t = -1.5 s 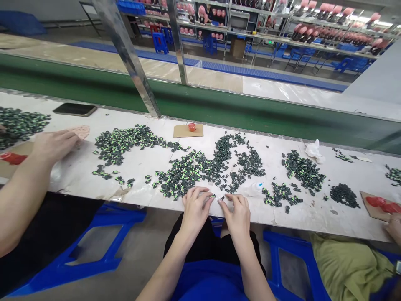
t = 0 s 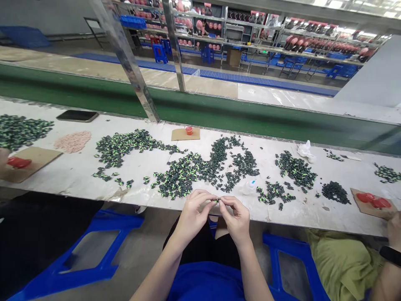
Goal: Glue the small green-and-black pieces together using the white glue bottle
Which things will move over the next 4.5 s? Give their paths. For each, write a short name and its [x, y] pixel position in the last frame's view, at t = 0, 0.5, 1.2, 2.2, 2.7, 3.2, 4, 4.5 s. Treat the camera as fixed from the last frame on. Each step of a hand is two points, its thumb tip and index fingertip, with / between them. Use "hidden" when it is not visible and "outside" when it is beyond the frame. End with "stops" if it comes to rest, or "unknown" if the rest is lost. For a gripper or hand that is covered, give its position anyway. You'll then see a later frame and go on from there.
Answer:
white glue bottle with blue tip: [250, 186] [250, 186] [250, 186] [250, 199] [238, 193] [235, 193] [234, 193] [247, 191]
small green-and-black piece: [217, 201] [220, 204] [261, 197] hidden hidden hidden hidden hidden
small black piece: [219, 200] [221, 204] [261, 197] hidden hidden hidden hidden hidden
small green-and-black piece: hidden hidden hidden [224, 199] [215, 197] stops
left hand: [213, 201]/[218, 201] [218, 206]/[221, 203] [200, 187]/[202, 182] [220, 199]/[225, 199] [212, 198]/[214, 192] [212, 198]/[212, 191] [212, 198]/[212, 194] [211, 198]/[213, 195]
right hand: [221, 203]/[218, 204] [224, 207]/[228, 192] [262, 201]/[262, 199] [242, 201]/[247, 200] [235, 188]/[235, 195] [231, 188]/[231, 194] [231, 188]/[233, 195] [245, 190]/[249, 191]

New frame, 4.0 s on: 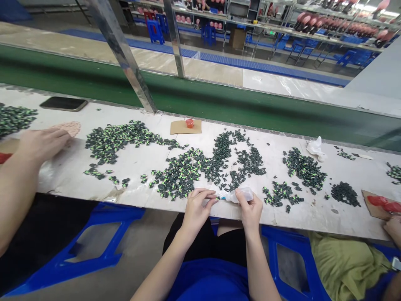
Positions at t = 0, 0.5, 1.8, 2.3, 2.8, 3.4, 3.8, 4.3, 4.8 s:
white glue bottle with blue tip: [240, 196] [254, 194] [252, 183] stops
small green-and-black piece: [218, 198] [218, 198] [225, 195] [218, 199] [222, 200] [227, 202] [229, 204] [251, 201] hidden
small black piece: hidden hidden [228, 196] [228, 198] [224, 201] [228, 202] [230, 204] [252, 201] hidden
left hand: [215, 198]/[216, 195] [215, 199]/[217, 196] [221, 192]/[226, 195] [215, 200]/[217, 197] [215, 199]/[221, 202] [223, 203]/[226, 203] [226, 205]/[229, 205] [215, 202]/[217, 194] [194, 186]/[197, 186]
right hand: [237, 190]/[237, 197] [252, 193]/[256, 193] [227, 198]/[228, 196] [230, 198]/[227, 195] [225, 202]/[223, 202] [230, 205]/[226, 206] [230, 207]/[232, 194] [254, 203]/[251, 202] [242, 186]/[252, 181]

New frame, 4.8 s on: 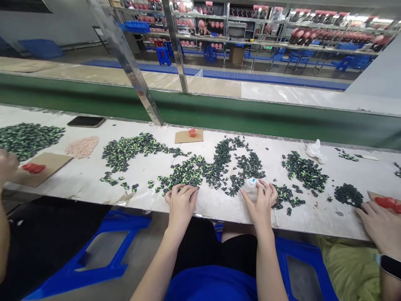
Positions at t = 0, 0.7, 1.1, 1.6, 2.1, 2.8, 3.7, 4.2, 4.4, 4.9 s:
white glue bottle with blue tip: [251, 186] [257, 196] [259, 198] [249, 203] [243, 205] [243, 204] [254, 194] stops
small green-and-black piece: hidden [230, 212] [232, 213] [221, 204] [221, 204] [221, 203] [220, 203] [220, 203] [221, 203] [209, 195]
left hand: [196, 191]/[199, 191] [215, 201]/[220, 200] [233, 215]/[235, 211] [219, 204]/[220, 198] [217, 204]/[218, 199] [217, 204]/[218, 201] [214, 188]/[216, 188] [215, 191]/[217, 191] [217, 203]/[218, 199] [204, 196]/[208, 196]
right hand: [242, 190]/[251, 185] [259, 197]/[257, 195] [261, 195]/[260, 194] [247, 200]/[248, 204] [240, 202]/[242, 208] [240, 199]/[243, 208] [245, 194]/[261, 189] [232, 195]/[229, 194] [224, 188]/[223, 187] [222, 186]/[221, 188]

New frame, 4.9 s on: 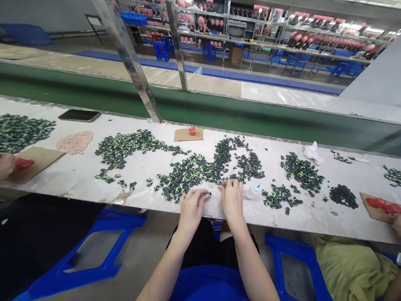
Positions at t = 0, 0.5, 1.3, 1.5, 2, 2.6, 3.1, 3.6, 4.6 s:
white glue bottle with blue tip: [254, 191] [254, 191] [254, 191] [254, 191] [254, 191] [256, 200] [257, 198] [253, 194] [243, 198]
small green-and-black piece: [209, 194] [216, 194] [226, 201] [231, 206] hidden hidden hidden hidden hidden
small black piece: hidden [218, 193] [227, 201] [231, 206] hidden hidden hidden hidden hidden
left hand: [204, 195]/[208, 195] [210, 194]/[216, 193] [223, 203]/[226, 202] [228, 208]/[232, 206] [197, 183]/[204, 184] [223, 201]/[227, 199] [221, 196]/[224, 197] [221, 193]/[226, 191] [219, 197]/[223, 191]
right hand: [222, 185]/[221, 187] [220, 195]/[216, 193] [228, 205]/[227, 199] [232, 209]/[229, 206] [253, 198]/[264, 189] [252, 202]/[256, 200] [258, 194]/[255, 198] [254, 190]/[251, 195] [240, 193]/[240, 199]

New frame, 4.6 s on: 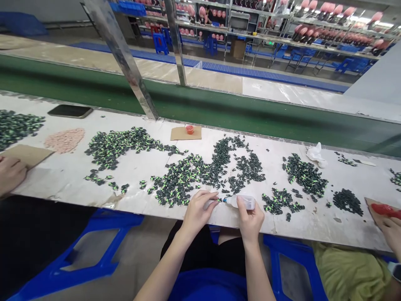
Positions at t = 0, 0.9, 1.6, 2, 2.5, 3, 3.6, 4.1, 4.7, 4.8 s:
white glue bottle with blue tip: [241, 202] [246, 202] [254, 193] [253, 189] stops
small green-and-black piece: [221, 200] [220, 199] [226, 196] [224, 198] [220, 199] [221, 202] [223, 206] [221, 209] [225, 212] [226, 213]
small black piece: hidden hidden hidden [227, 198] [224, 200] [222, 201] [224, 205] [222, 209] [226, 212] [226, 213]
left hand: [216, 200]/[220, 194] [216, 200]/[218, 197] [223, 199]/[227, 199] [221, 196]/[226, 199] [215, 200]/[218, 198] [215, 202]/[220, 201] [220, 207]/[223, 206] [217, 213]/[220, 211] [220, 211]/[225, 211] [219, 211]/[225, 212]
right hand: [238, 198]/[238, 203] [247, 196]/[244, 200] [245, 195]/[266, 189] [229, 201]/[224, 198] [225, 202]/[222, 199] [224, 204]/[221, 201] [226, 210]/[222, 209] [223, 213]/[223, 202] [229, 215]/[223, 208] [229, 216]/[224, 209]

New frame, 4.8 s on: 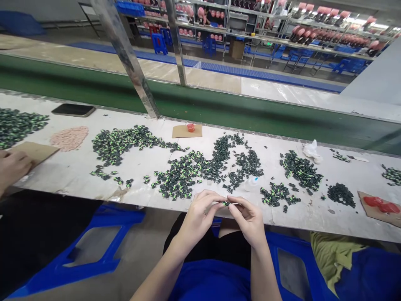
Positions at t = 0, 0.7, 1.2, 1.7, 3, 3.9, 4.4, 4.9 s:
white glue bottle with blue tip: [252, 181] [252, 181] [255, 190] [262, 196] [240, 197] [241, 196] [252, 190] [249, 185]
left hand: [221, 202]/[226, 203] [198, 183]/[204, 182] [201, 187]/[213, 186] [214, 197]/[217, 195] [216, 198]/[217, 198] [216, 198]/[218, 199] [217, 199]/[219, 197] [211, 194]/[215, 195]
right hand: [230, 205]/[225, 200] [263, 196]/[275, 187] [246, 191]/[255, 189] [266, 192]/[258, 193] [238, 192]/[237, 199] [238, 192]/[237, 198] [248, 193]/[256, 193] [242, 190]/[250, 191]

